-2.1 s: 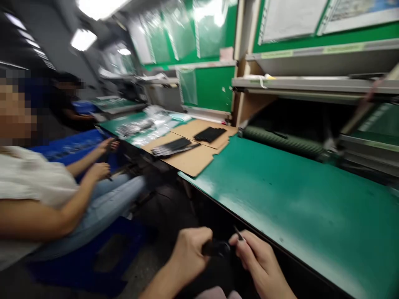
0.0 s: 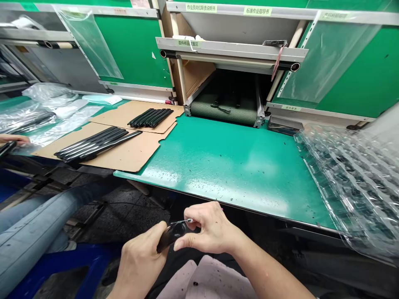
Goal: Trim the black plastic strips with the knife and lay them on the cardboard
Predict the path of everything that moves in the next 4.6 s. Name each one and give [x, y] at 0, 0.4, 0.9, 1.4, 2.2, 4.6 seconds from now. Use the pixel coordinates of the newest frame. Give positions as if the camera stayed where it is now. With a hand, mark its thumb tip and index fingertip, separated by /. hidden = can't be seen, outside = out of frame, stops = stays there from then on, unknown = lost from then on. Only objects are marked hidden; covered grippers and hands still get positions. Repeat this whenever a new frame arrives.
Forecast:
pink-handled trimming knife: [190, 222] [193, 222] [193, 218] [165, 253] [174, 251] [193, 211]
black plastic strip: [171, 233] [172, 229] [174, 235] [138, 208] [132, 210] [145, 213]
left hand: [166, 233]/[166, 236] [176, 238]/[176, 238] [167, 230]/[166, 241] [136, 192]/[147, 189] [124, 191]/[140, 195] [146, 221]/[139, 209]
right hand: [168, 250]/[197, 230] [175, 231]/[192, 231] [180, 226]/[190, 240] [129, 295]/[163, 265] [170, 264]/[166, 257] [186, 182]/[173, 206]

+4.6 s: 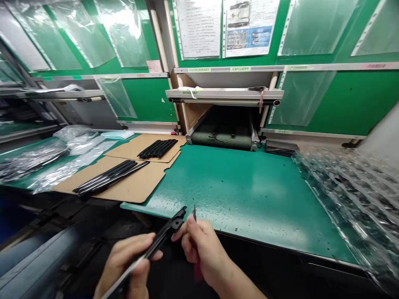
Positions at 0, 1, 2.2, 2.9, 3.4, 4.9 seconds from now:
pink-handled trimming knife: [196, 245] [173, 239] [181, 293] [176, 288] outside [222, 198]
black plastic strip: [153, 248] [142, 263] [118, 259] [101, 270] [123, 256] [162, 232]
left hand: [154, 256]/[147, 244] [146, 227]/[153, 233] [123, 232]/[127, 233] [95, 247]/[110, 246] [108, 245]/[135, 243] [158, 233]/[168, 250]
right hand: [190, 214]/[177, 240] [175, 243]/[171, 247] outside [167, 297]/[165, 272] outside [201, 200]/[203, 196]

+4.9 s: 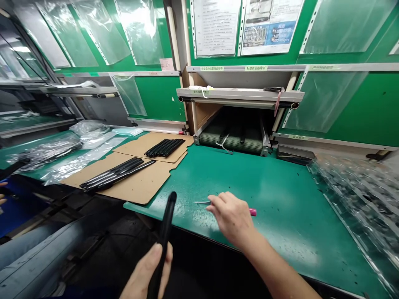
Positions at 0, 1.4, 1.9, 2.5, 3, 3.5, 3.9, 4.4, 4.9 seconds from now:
pink-handled trimming knife: [231, 208] [235, 193] [235, 191] [202, 254] outside outside [190, 293] [196, 280] [200, 262]
black plastic strip: [164, 241] [179, 146] [171, 152] [143, 232] [150, 260] [147, 270] [155, 281] [158, 274] [165, 270]
left hand: [160, 241]/[170, 261] [180, 150]/[176, 151] [167, 156]/[166, 157] [111, 225]/[111, 209] [148, 234]/[163, 239] [143, 233]/[156, 242] [156, 235]/[164, 250] [159, 239]/[166, 256] [164, 244]/[172, 254]
right hand: [208, 207]/[210, 203] [228, 191]/[226, 191] [229, 188]/[227, 189] [183, 257]/[186, 254] outside outside [175, 298]/[181, 295] [181, 284]/[183, 281] [194, 263]/[193, 261]

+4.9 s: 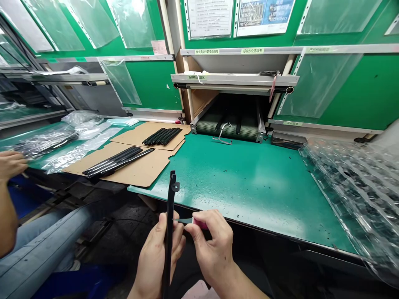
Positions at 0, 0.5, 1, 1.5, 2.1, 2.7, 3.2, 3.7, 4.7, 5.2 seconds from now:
pink-handled trimming knife: [198, 223] [194, 207] [185, 215] [178, 253] [180, 245] [192, 237] [219, 189] [224, 176] hidden hidden
black plastic strip: [170, 231] [174, 222] [164, 221] [153, 218] [149, 221] [158, 202] [178, 206] [166, 148] [169, 135] hidden
bunch of black plastic strips: [162, 136] [162, 136] [162, 136] [162, 136] [162, 136] [162, 136] [162, 136] [162, 136] [161, 132] [144, 131]
left hand: [167, 211]/[174, 221] [174, 214]/[181, 214] [164, 199]/[172, 211] [148, 195]/[159, 203] [142, 198]/[152, 204] [164, 198]/[163, 198] [150, 217]/[154, 201] [159, 159]/[158, 157] [169, 137]/[166, 135] [151, 136]/[150, 135]
right hand: [193, 223]/[192, 222] [167, 225]/[191, 220] [156, 241]/[186, 229] [145, 278]/[164, 269] [181, 248]/[172, 248] [177, 236]/[181, 245] [207, 192]/[211, 203] [217, 172]/[217, 174] unknown

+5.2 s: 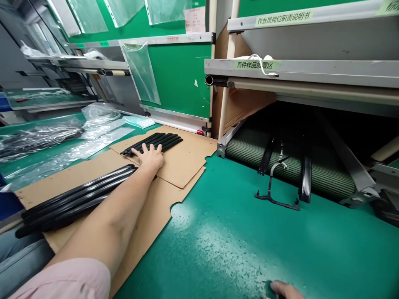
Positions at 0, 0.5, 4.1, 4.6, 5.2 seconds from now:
black plastic strip: [305, 174] [305, 174] [305, 174] [298, 201] [366, 282]
left hand: [162, 151]/[163, 147] [231, 166]/[230, 163] unknown

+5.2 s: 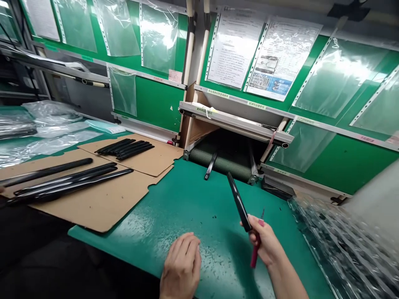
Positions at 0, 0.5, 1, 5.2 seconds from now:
pink-handled trimming knife: [256, 245] outside outside hidden
black plastic strip: [239, 202] [185, 248] [207, 222] outside
black plastic strip: [211, 166] [211, 166] [211, 166] [136, 292]
left hand: [196, 249]/[202, 241] [197, 222]/[192, 212] [214, 215]/[208, 205] outside
right hand: [247, 212]/[242, 221] outside/[205, 284] [248, 298]/[238, 290] unknown

